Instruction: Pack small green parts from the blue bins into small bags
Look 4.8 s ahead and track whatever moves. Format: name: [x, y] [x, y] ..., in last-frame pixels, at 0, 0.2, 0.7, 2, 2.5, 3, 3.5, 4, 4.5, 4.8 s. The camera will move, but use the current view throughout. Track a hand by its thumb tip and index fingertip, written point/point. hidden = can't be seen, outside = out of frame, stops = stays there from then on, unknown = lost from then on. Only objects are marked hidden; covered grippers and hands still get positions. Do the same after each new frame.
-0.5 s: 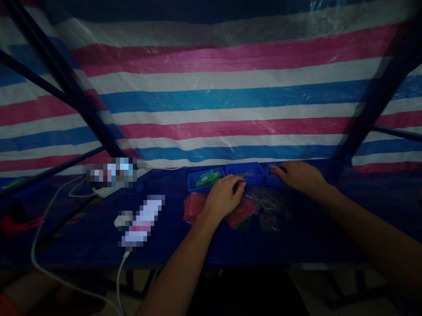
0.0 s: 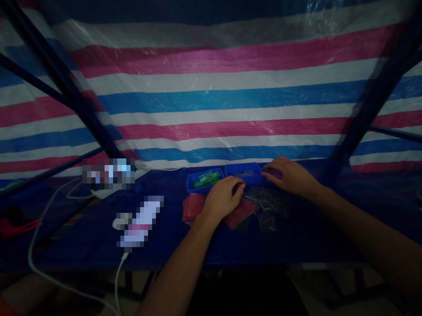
small clear plastic bag: hidden [248, 193] [244, 192] [245, 181] [247, 181] stops
left hand: [244, 186]/[248, 186] [243, 186]/[247, 185] [243, 195]/[248, 187] [246, 184]/[247, 173] [246, 186]/[251, 179] [247, 184]/[248, 171] [253, 192]/[255, 176] [247, 182]/[249, 175] [248, 185]/[252, 181] [246, 183]/[248, 174]
right hand: [264, 176]/[263, 173] [256, 200]/[248, 190] [253, 197]/[247, 195] [252, 185]/[250, 175] [252, 183]/[253, 176] [253, 181]/[253, 175] [255, 180]/[256, 167] [252, 182]/[250, 175] [255, 179]/[250, 179] [252, 182]/[250, 181]

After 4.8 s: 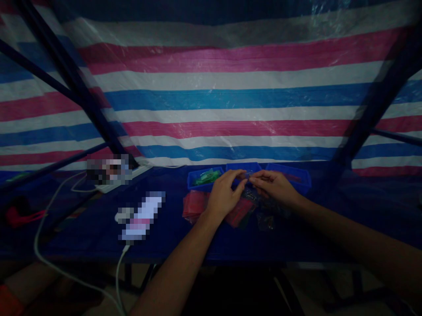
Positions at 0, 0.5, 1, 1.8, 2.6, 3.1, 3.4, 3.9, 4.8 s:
small clear plastic bag: hidden hidden hidden [243, 190] [249, 184] [249, 185] [248, 182] [251, 185] [249, 179]
left hand: [246, 182]/[248, 173] [252, 185]/[252, 179] [245, 184]/[246, 172] [232, 178]/[235, 166] [247, 185]/[249, 178] [247, 187]/[248, 178] [248, 188]/[249, 178] [248, 190]/[252, 176] [247, 180]/[250, 174]
right hand: [252, 181]/[250, 181] [251, 184]/[249, 179] [254, 180]/[248, 180] [248, 200]/[245, 199] [252, 184]/[254, 175] [251, 186]/[252, 175] [252, 191]/[250, 178] [253, 190]/[251, 179] [254, 182]/[254, 174]

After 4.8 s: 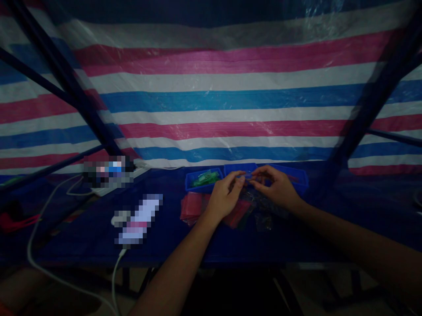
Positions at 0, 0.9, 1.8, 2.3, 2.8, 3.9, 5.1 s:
small clear plastic bag: hidden hidden hidden hidden [243, 190] [245, 181] [247, 184]
left hand: [244, 181]/[248, 175] [243, 183]/[244, 176] [239, 184]/[246, 182] [238, 186]/[247, 187] [230, 174]/[236, 170] [246, 185]/[245, 174] [246, 190]/[246, 177]
right hand: [252, 183]/[252, 175] [252, 183]/[249, 182] [252, 180]/[247, 182] [254, 178]/[246, 176] [249, 196]/[242, 196] [250, 185]/[254, 176] [250, 188]/[246, 182]

